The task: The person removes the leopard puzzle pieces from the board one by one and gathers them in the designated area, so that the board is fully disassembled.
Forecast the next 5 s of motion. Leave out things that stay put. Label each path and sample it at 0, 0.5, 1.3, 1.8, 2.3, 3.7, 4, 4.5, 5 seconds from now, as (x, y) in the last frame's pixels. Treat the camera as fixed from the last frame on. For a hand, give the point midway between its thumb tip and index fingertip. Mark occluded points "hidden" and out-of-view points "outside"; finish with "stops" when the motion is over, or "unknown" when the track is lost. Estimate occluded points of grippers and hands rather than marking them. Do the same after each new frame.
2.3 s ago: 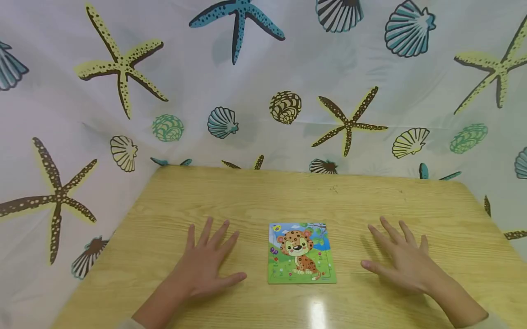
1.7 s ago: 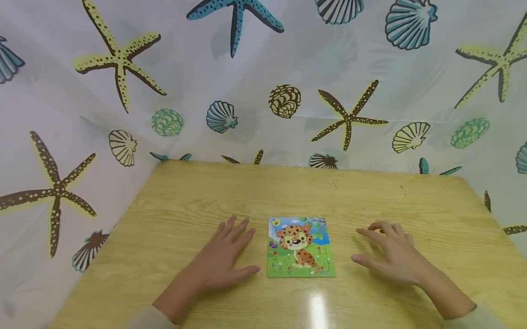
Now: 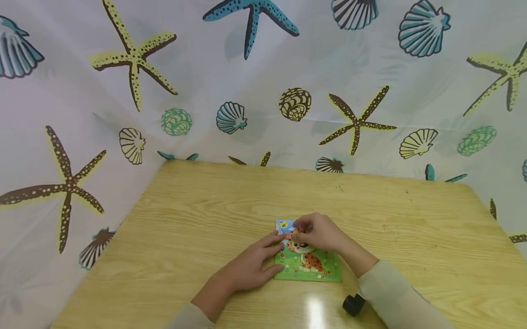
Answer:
puzzle piece with leopard ear and sky: (289, 231) (289, 231) (288, 230) (292, 228) (315, 229) (343, 229) (345, 229) (347, 228) hidden
right hand: (276, 225) (271, 227) (271, 224) (278, 219) (290, 221) (323, 219) (324, 219) (325, 219) (310, 218)

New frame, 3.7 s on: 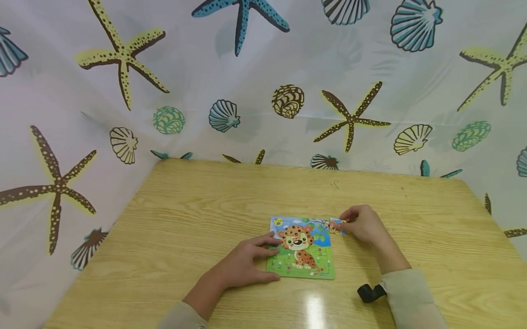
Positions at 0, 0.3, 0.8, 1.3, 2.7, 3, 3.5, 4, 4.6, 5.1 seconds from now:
right hand: (317, 216) (319, 217) (319, 217) (304, 216) (273, 223) (280, 221) (283, 217) (283, 216) (284, 215) (291, 220)

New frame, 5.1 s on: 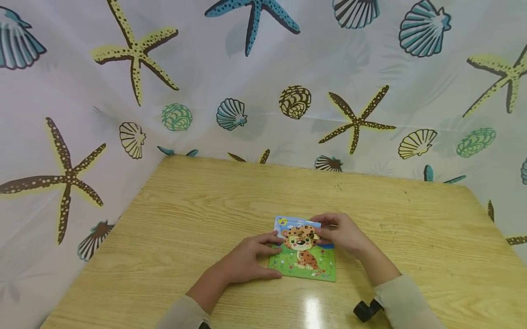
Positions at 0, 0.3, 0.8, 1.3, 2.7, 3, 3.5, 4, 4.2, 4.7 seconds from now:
puzzle piece with spotted leopard forehead: (309, 230) (316, 230) (335, 230) (348, 230) (367, 229) (368, 230) hidden hidden hidden (370, 231)
right hand: (295, 220) (302, 219) (318, 219) (330, 220) (347, 217) (346, 213) (334, 216) (318, 221) (311, 222) (295, 227)

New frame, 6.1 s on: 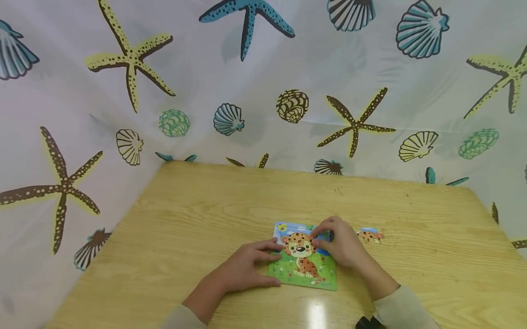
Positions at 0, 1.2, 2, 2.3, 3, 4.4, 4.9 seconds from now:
blue puzzle piece with green leaves: (323, 237) (332, 238) (352, 235) (361, 235) (383, 235) (401, 238) (399, 239)
right hand: (295, 231) (316, 221) (333, 220) (339, 221) (358, 222) (373, 227) (365, 223)

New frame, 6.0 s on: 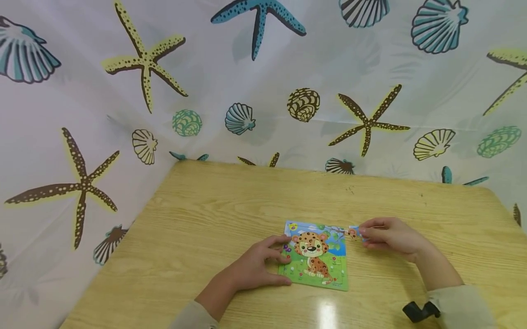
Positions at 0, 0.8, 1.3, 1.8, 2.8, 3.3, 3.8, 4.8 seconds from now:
puzzle piece with leopard cheek and flowers: (296, 251) (296, 251) (296, 251) (297, 247) (298, 246) (310, 247) (327, 248) (356, 250)
right hand: (337, 223) (298, 232) (283, 236) (284, 235) (289, 233) (300, 235) (314, 238) (338, 238)

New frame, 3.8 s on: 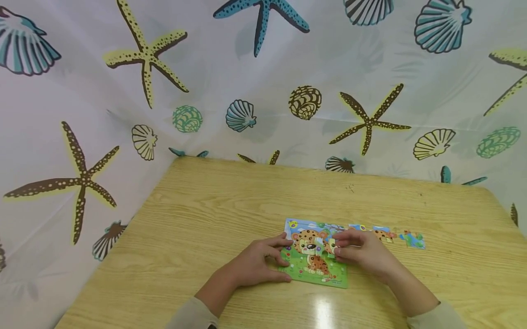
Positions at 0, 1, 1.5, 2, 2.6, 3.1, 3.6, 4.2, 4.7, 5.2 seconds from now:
puzzle piece with leopard cheek and flowers: (327, 246) (355, 248) (355, 249) (354, 251) (353, 255) hidden hidden hidden hidden hidden
puzzle piece with leopard nose: (312, 249) (312, 249) (312, 249) (312, 249) (312, 249) (312, 249) (312, 249) (312, 247) (316, 249) (327, 249)
right hand: (314, 236) (337, 237) (335, 239) (336, 241) (322, 236) (304, 232) (297, 232) (295, 230) (303, 231) (312, 233)

